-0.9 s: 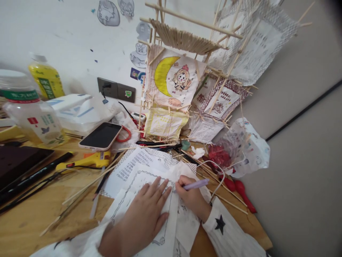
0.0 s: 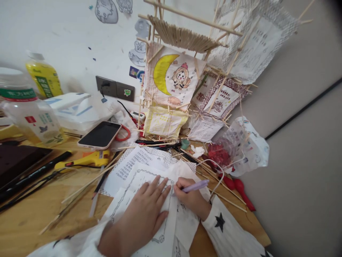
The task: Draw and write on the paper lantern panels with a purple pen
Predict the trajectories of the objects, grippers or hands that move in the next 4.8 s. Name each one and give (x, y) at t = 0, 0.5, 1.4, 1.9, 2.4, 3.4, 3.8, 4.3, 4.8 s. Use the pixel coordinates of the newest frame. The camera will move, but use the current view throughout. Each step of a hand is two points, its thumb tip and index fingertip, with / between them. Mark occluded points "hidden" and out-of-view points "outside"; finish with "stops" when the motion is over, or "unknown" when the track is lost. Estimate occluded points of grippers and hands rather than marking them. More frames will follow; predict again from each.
purple pen: (194, 186) (194, 185) (194, 188) (197, 187) (192, 196) (193, 197) (191, 198) (191, 195) (190, 199)
right hand: (174, 185)/(182, 193) (175, 187)/(183, 193) (174, 191)/(182, 197) (175, 190)/(182, 197) (172, 198)/(182, 204) (170, 196)/(181, 203) (169, 197)/(180, 203) (170, 198)/(179, 204) (169, 202)/(179, 206)

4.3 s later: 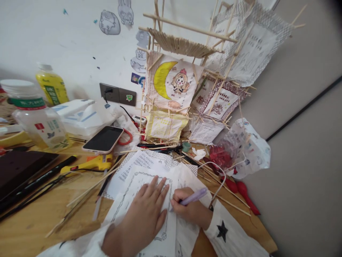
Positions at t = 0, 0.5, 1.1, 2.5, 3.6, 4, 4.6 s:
purple pen: (192, 198) (192, 203) (192, 199) (193, 205) (191, 211) (208, 187) (210, 177)
paper panel with border and mountain drawing: (145, 208) (145, 209) (145, 208) (145, 209) (144, 210) (147, 204) (147, 183)
left hand: (164, 210)/(170, 188) (165, 209)/(170, 188) (165, 210)/(169, 188) (162, 209)/(168, 187) (162, 209)/(168, 187) (158, 189)/(164, 176) (143, 159)/(142, 163)
right hand: (172, 202)/(181, 207) (170, 205)/(181, 210) (171, 207)/(181, 211) (170, 214)/(181, 218) (169, 215)/(180, 219) (186, 181)/(191, 192) (197, 166)/(189, 173)

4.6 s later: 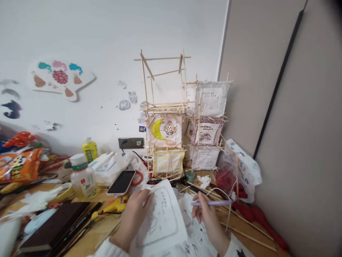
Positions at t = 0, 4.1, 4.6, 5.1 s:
paper panel with border and mountain drawing: (158, 218) hidden hidden (174, 219)
smartphone with lit screen: hidden (68, 225) (53, 236) (49, 241)
left hand: (152, 195)/(153, 199) (69, 226)/(70, 216) (77, 202)/(65, 211) (163, 205)/(164, 206)

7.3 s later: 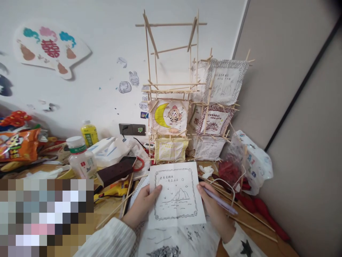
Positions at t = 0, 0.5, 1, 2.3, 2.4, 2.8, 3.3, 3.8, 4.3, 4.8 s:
purple pen: (218, 200) (215, 200) (216, 201) (212, 200) (207, 200) (201, 200) (202, 204) stops
paper panel with border and mountain drawing: (176, 193) (165, 210) (175, 201) (176, 193) (173, 191) (171, 195) stops
right hand: (199, 185)/(196, 189) (199, 186)/(199, 180) (193, 191)/(193, 196) (192, 195)/(194, 203) (187, 200)/(194, 207) (187, 198)/(192, 209) (187, 207)/(195, 214) (187, 209)/(194, 217) (188, 209)/(196, 217) (189, 210)/(198, 217)

